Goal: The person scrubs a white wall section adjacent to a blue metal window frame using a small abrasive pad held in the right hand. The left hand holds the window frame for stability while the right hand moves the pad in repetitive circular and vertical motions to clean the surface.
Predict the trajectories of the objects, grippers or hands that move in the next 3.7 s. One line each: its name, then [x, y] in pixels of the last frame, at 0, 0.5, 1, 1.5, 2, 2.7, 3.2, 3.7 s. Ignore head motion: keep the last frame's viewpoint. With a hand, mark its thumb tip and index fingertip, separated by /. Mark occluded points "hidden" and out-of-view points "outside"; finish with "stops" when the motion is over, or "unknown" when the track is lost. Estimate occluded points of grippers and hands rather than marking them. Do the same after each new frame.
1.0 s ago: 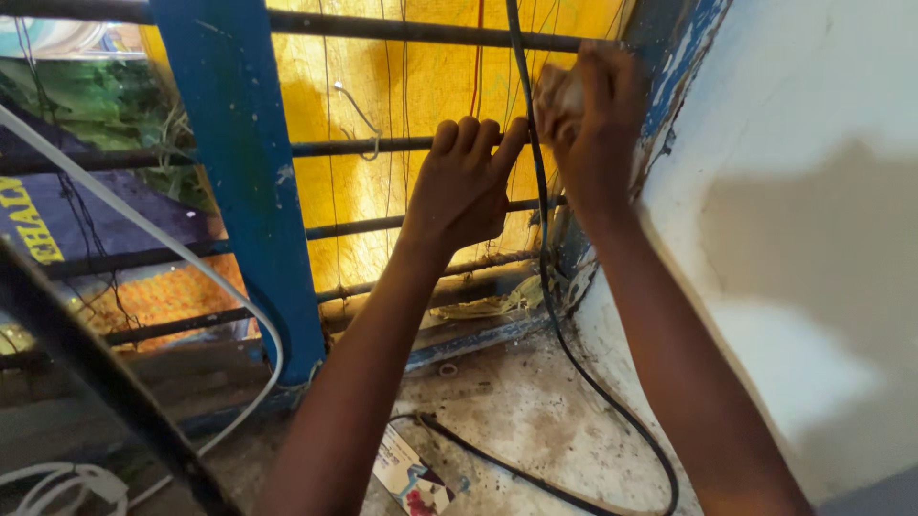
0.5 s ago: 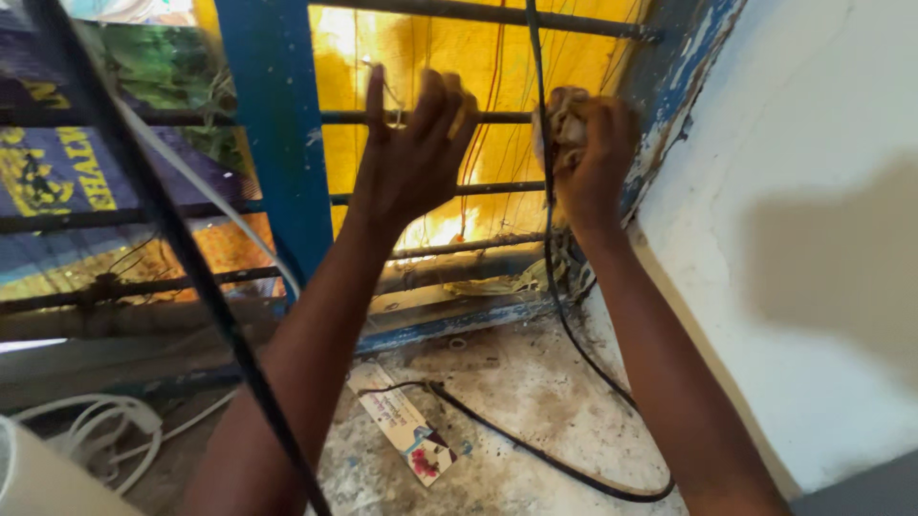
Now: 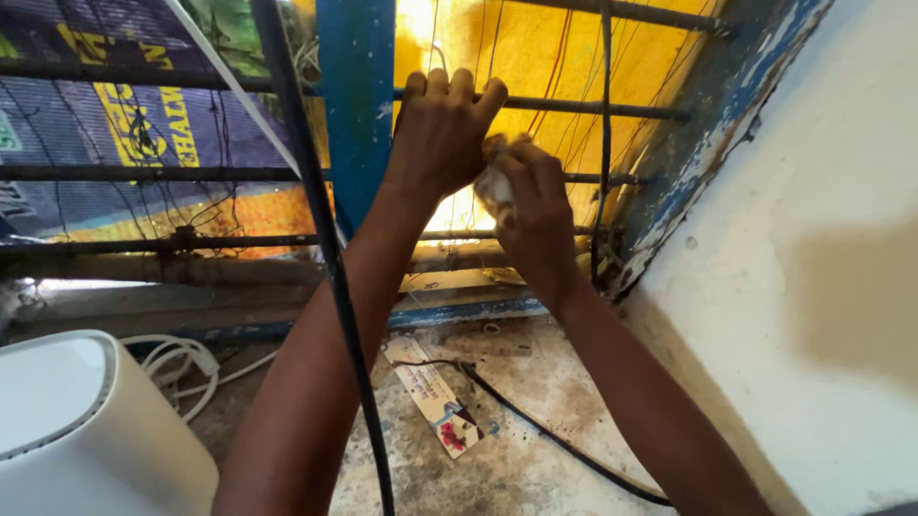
crumpled beige cleaning rag: [496, 181] [488, 184] [505, 243] [489, 240] [502, 214] [512, 108] [548, 116] outside
left hand: [474, 132]/[490, 91] [463, 132]/[489, 99] [462, 124]/[492, 89] [465, 126]/[491, 92] [464, 129]/[490, 97] [471, 133]/[513, 58] [470, 148]/[502, 65] [462, 143]/[500, 90]
right hand: [510, 197]/[508, 164] [484, 191]/[487, 189] [499, 241]/[506, 219] [486, 251]/[486, 227] [505, 206]/[507, 193] [500, 121]/[517, 92] [493, 148]/[498, 125] outside

